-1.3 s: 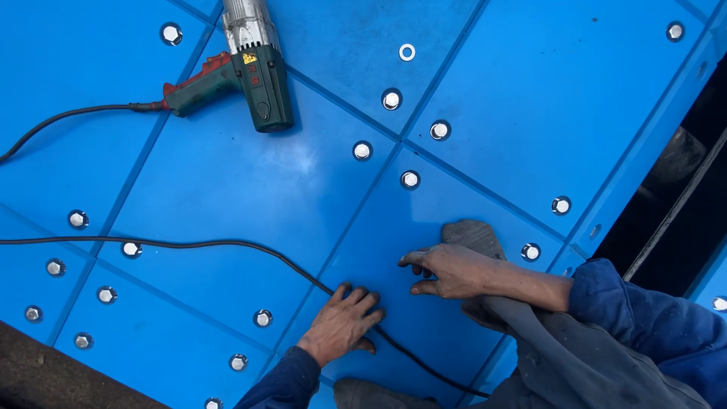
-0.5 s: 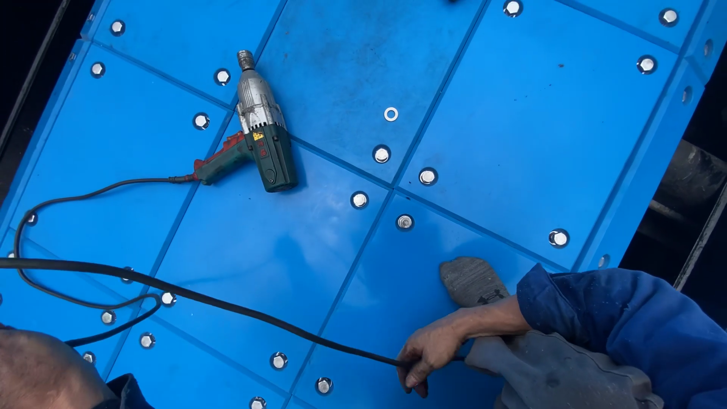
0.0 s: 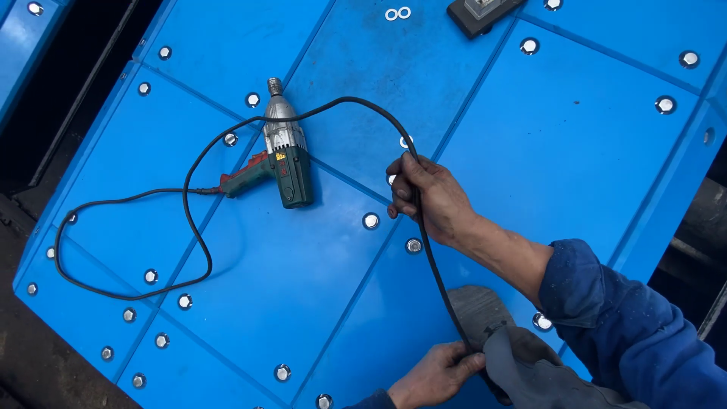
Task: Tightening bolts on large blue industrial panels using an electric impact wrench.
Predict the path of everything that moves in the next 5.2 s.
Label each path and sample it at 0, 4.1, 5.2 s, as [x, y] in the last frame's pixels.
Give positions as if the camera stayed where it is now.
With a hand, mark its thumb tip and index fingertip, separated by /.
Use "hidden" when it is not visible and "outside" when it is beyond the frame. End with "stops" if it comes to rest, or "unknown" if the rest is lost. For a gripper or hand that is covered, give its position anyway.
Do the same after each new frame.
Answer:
green and silver electric impact wrench: [285, 152] [285, 152] [319, 174]
black power cord: [341, 100] [199, 186] [199, 186]
left hand: [477, 351]/[477, 344] [385, 273]/[361, 248] [318, 306]/[285, 280]
right hand: [406, 155]/[388, 177] [464, 21]/[480, 3] [346, 208]/[357, 175]

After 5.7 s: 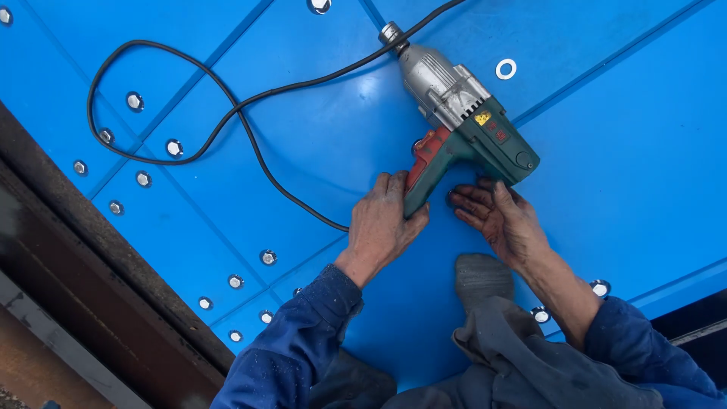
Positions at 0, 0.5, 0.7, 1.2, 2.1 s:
green and silver electric impact wrench: [471, 116] [548, 182] [595, 209] [679, 396] [698, 372]
black power cord: [239, 107] [239, 107] [381, 180] [327, 179] [360, 200]
left hand: [425, 208]/[403, 172] [415, 198]/[402, 163] [402, 174]/[390, 173] [363, 125]/[349, 94] [391, 164]/[381, 136]
right hand: [500, 184]/[476, 181] [529, 214]/[513, 203] [564, 241]/[560, 215] outside/[704, 388] [644, 383]/[638, 369]

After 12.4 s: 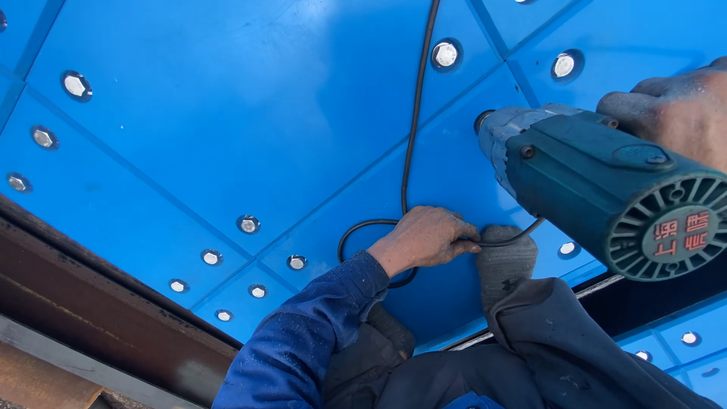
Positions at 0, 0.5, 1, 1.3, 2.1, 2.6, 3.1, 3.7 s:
green and silver electric impact wrench: hidden hidden hidden [567, 188] [553, 106] [544, 52] [552, 66] [548, 63]
black power cord: [406, 210] [404, 204] [409, 189] [399, 215] [312, 162] stops
left hand: [475, 249]/[474, 238] [473, 248]/[473, 236] [483, 232]/[480, 222] [474, 238]/[467, 227] [379, 180]/[368, 168] [380, 184]/[368, 172] [379, 185]/[371, 173] [383, 183]/[374, 173]

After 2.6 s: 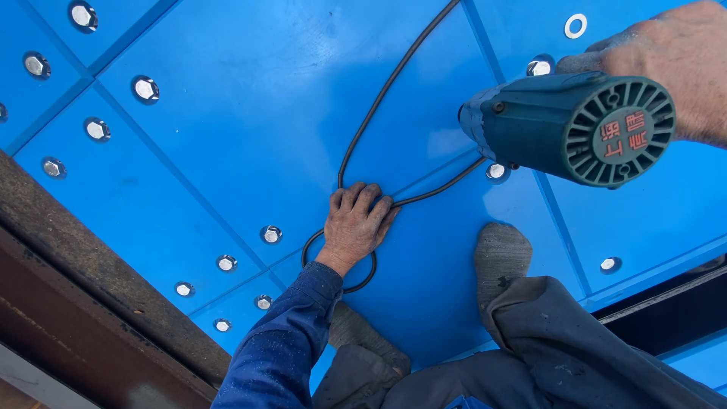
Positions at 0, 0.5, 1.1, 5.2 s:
green and silver electric impact wrench: [551, 123] [555, 134] [555, 132] [455, 142]
black power cord: [341, 185] [340, 184] [344, 181] [340, 244]
left hand: [396, 212]/[389, 200] [396, 213]/[391, 201] [399, 212]/[394, 201] [213, 317]/[208, 300]
right hand: [589, 115]/[573, 72] [588, 116]/[585, 71] [578, 101]/[590, 56] [522, 164]/[520, 147]

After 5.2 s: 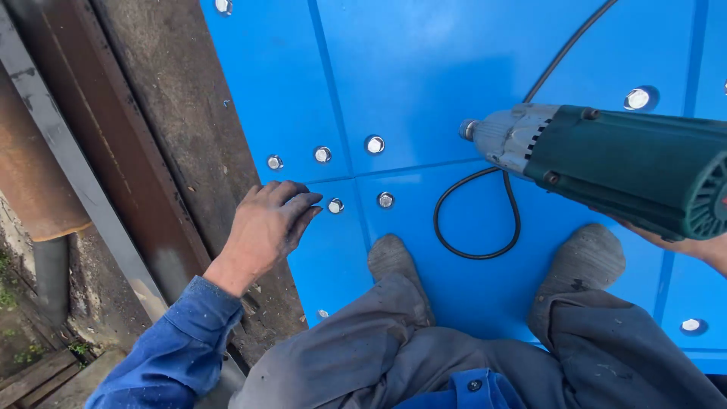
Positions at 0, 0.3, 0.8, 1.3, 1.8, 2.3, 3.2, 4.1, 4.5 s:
green and silver electric impact wrench: [596, 159] [454, 138] [397, 178] [422, 114] [358, 163] [365, 162] [382, 159] [396, 234] [388, 252]
left hand: [320, 217]/[320, 201] [278, 236]/[254, 232] [287, 239]/[286, 249] [289, 239]/[285, 249] [284, 233]/[280, 243] [282, 234]/[278, 244] [285, 237]/[287, 252] [289, 234]/[289, 246] [291, 233]/[289, 244]
right hand: [665, 207]/[671, 190] [491, 167]/[501, 153] [414, 156]/[397, 131] [442, 126]/[422, 97] [378, 145]/[371, 126] [386, 150]/[379, 126] [402, 144]/[375, 119] [400, 212]/[398, 190] [393, 218]/[391, 199]

